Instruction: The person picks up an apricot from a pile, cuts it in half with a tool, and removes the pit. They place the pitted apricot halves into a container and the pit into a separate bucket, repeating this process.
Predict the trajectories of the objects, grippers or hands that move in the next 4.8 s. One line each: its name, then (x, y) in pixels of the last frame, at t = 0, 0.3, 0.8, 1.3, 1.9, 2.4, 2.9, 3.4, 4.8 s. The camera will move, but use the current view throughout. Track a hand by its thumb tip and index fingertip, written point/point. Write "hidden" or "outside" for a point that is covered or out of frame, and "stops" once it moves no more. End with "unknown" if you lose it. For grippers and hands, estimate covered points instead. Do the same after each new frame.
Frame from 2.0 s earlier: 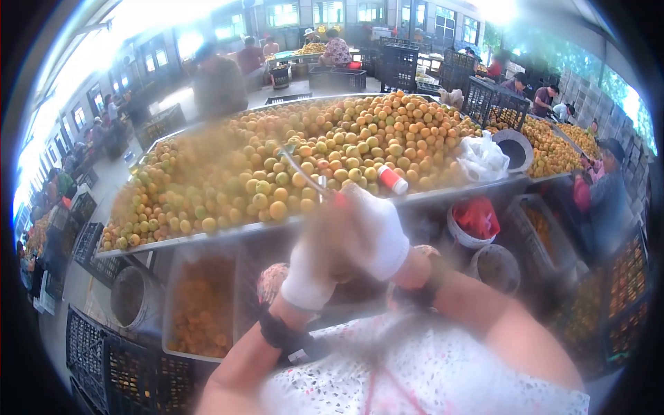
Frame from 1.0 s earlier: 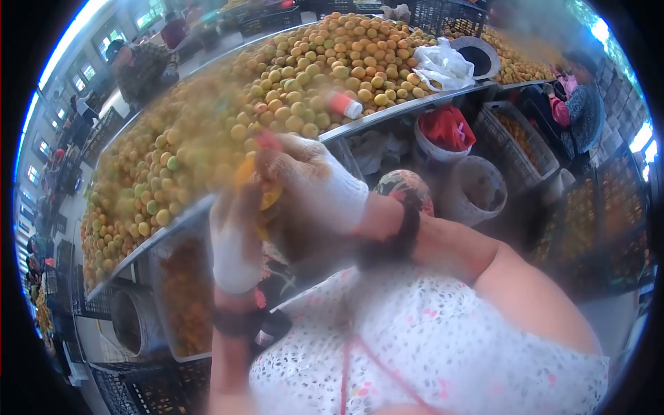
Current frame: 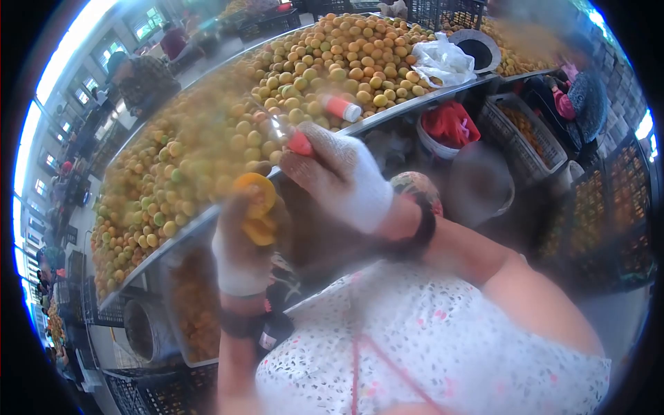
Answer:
red-handled pitting knife: (288, 136) (356, 96) (351, 173) (359, 148) (350, 131) (354, 138) (363, 140) (310, 206) (337, 170)
orange apricot: (256, 205) (254, 208) (252, 208) (255, 210) (257, 220) (265, 216) (268, 195) (259, 214) hidden
left hand: (244, 199)/(264, 177) (230, 197)/(266, 173) (235, 194)/(256, 177) (256, 204)/(255, 170) (243, 217)/(271, 180) (253, 208)/(273, 173) (275, 190)/(279, 168) (222, 191)/(261, 177) (180, 230)/(196, 216)
right hand: (282, 165)/(297, 155) (304, 142)/(317, 144) (270, 179)/(279, 172) (288, 152)/(284, 180) (307, 128)/(307, 160) (313, 130)/(316, 159) (315, 137)/(314, 161) (292, 206)/(283, 186) (309, 176)/(309, 175)

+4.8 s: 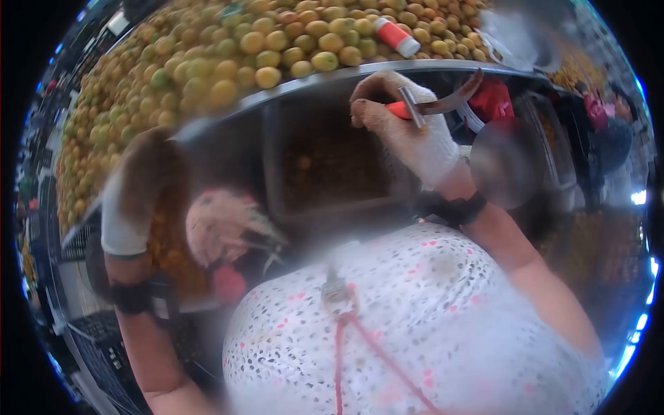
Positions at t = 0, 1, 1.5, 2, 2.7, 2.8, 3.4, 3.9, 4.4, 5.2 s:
red-handled pitting knife: (411, 109) (426, 99) (379, 96) (360, 98) (396, 94) (402, 94) (401, 194) (345, 167) (340, 165) (325, 161)
yellow apricot: (303, 163) (315, 129) (320, 115) (287, 104) (445, 245) (455, 279) (412, 328) (362, 301) (316, 302) (288, 388)
left hand: (137, 159)/(164, 136) (307, 171)/(302, 170) (315, 118)/(321, 112) (257, 145)/(267, 67) (310, 244)/(308, 66) (306, 251)/(310, 67) (336, 274)/(347, 115) (337, 275)/(345, 143) (304, 272)/(325, 131) (219, 244)/(278, 63)
right hand: (363, 103)/(361, 102) (394, 90)/(396, 87) (365, 107)/(370, 112) (363, 138)/(368, 116) (391, 162)/(393, 133) (410, 164)/(405, 133) (398, 262)/(407, 206) (340, 224)/(367, 191) (342, 215)/(329, 232) (317, 210)/(337, 181)

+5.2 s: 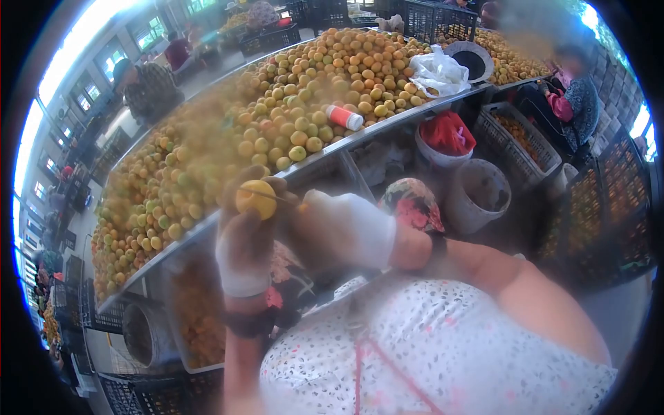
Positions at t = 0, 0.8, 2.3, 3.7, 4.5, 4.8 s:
red-handled pitting knife: (295, 205) (286, 192) (289, 189) (289, 193) (306, 181) (311, 175)
yellow apricot: (256, 199) (266, 181) (260, 178) (271, 186) (292, 162) (305, 152)
left hand: (249, 212)/(261, 166) (258, 184)/(265, 162) (250, 181)/(267, 167) (265, 183)/(279, 179) (277, 159)/(289, 154) (291, 147)/(312, 157)
right hand: (295, 229)/(305, 216) (288, 218)/(296, 206) (291, 217)/(297, 199) (295, 211)/(304, 207) (305, 195)/(313, 188) (312, 187)/(317, 176)

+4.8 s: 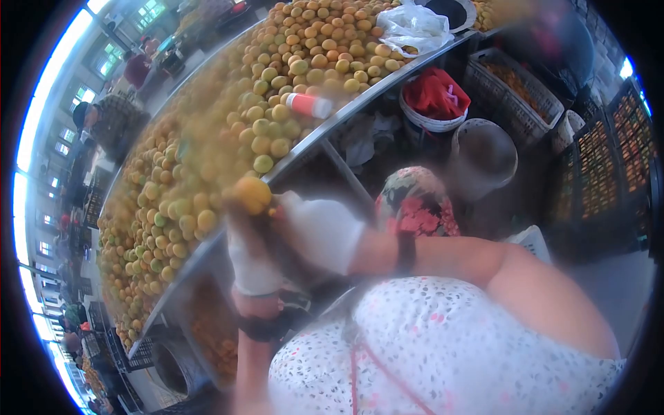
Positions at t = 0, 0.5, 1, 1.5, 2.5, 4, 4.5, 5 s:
red-handled pitting knife: (272, 212) (267, 203) (273, 167) (200, 176) (230, 192) (227, 200) (231, 207) (192, 231)
yellow apricot: (251, 195) (229, 199) (264, 216) (252, 220) (236, 226) hidden hidden (196, 259)
left hand: (227, 203)/(265, 192) (215, 205)/(254, 192) (276, 229)/(263, 189) (192, 203)/(226, 184) (234, 225)/(250, 216) (219, 207)/(248, 206) (225, 241)/(245, 235) (200, 270)/(208, 263)
right hand: (275, 228)/(279, 209) (278, 224)/(291, 208) (264, 193)/(268, 193) (207, 194)/(220, 176) (224, 214)/(253, 201) (237, 216)/(249, 196) (257, 225)/(244, 211) (212, 256)/(209, 247)

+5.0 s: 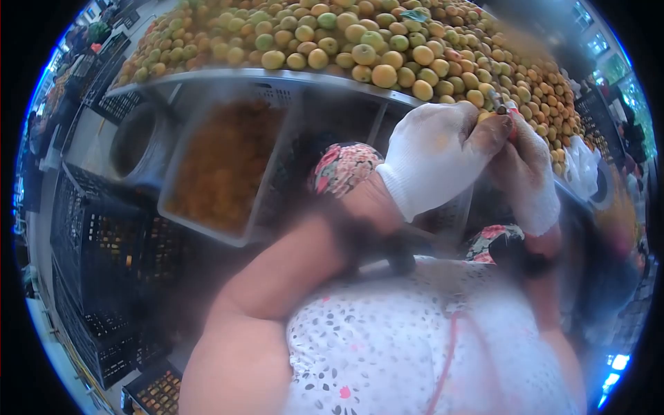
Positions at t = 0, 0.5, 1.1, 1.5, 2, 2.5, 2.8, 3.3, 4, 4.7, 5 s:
red-handled pitting knife: (506, 108) (446, 90) (504, 133) (513, 162) (573, 226) (561, 223) (560, 222) (557, 215) (555, 206) (580, 211) (572, 212)
yellow apricot: (485, 120) (399, 116) hidden hidden hidden hidden hidden hidden hidden hidden hidden
orange apricot: hidden hidden hidden hidden hidden hidden hidden hidden (536, 132) (574, 193) (566, 203)
left hand: (483, 133)/(474, 132) (375, 102)/(383, 107) (211, 146)/(216, 144) (352, 106)/(352, 111) (555, 104)/(541, 102) (525, 91)/(528, 89) (528, 96)/(527, 91) (533, 111)/(533, 101) (542, 139)/(532, 123) (572, 219)/(576, 172) (555, 235)/(573, 186)
right hand: (490, 138)/(481, 125) (438, 120)/(422, 114) (499, 158)/(498, 148) (512, 187)/(516, 175) (567, 236)/(567, 228) (557, 224)/(553, 220) (556, 221)/(552, 218) (554, 213)/(551, 210) (552, 211)/(554, 207) (580, 230)/(574, 221) (576, 225)/(561, 217)

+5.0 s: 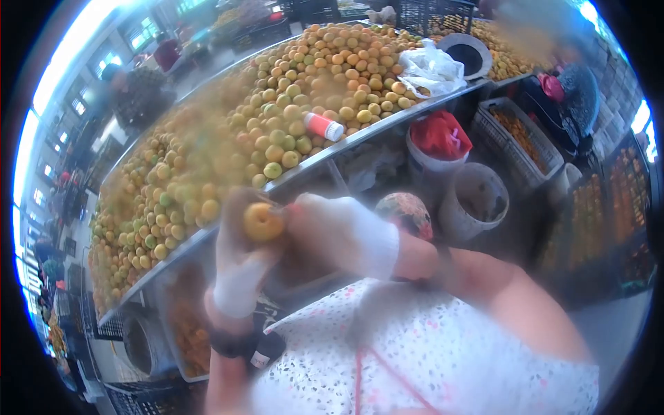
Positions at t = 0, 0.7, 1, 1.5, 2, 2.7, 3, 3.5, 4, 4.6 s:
red-handled pitting knife: (289, 210) (263, 216) (265, 201) (267, 217) (250, 231) (256, 248) (260, 256) (262, 263) (240, 214) (193, 234)
orange apricot: (264, 221) (245, 218) (247, 207) (232, 213) (211, 231) (222, 219) (209, 229) (207, 238) hidden hidden
left hand: (278, 253)/(268, 194) (256, 244)/(249, 199) (259, 232)/(249, 183) (234, 235)/(235, 185) (202, 250)/(210, 207) (196, 232)/(217, 200) (188, 246)/(216, 222) (192, 240)/(217, 205) (246, 278)/(260, 230) (197, 228)/(237, 237)
right hand: (293, 220)/(295, 220) (262, 233)/(278, 229) (266, 208)/(272, 232) (274, 236)/(289, 263) (264, 261)/(266, 249) (263, 261)/(279, 245) (263, 278)/(270, 254) (261, 296)/(281, 267) (234, 253)/(263, 234) (209, 257)/(230, 235)

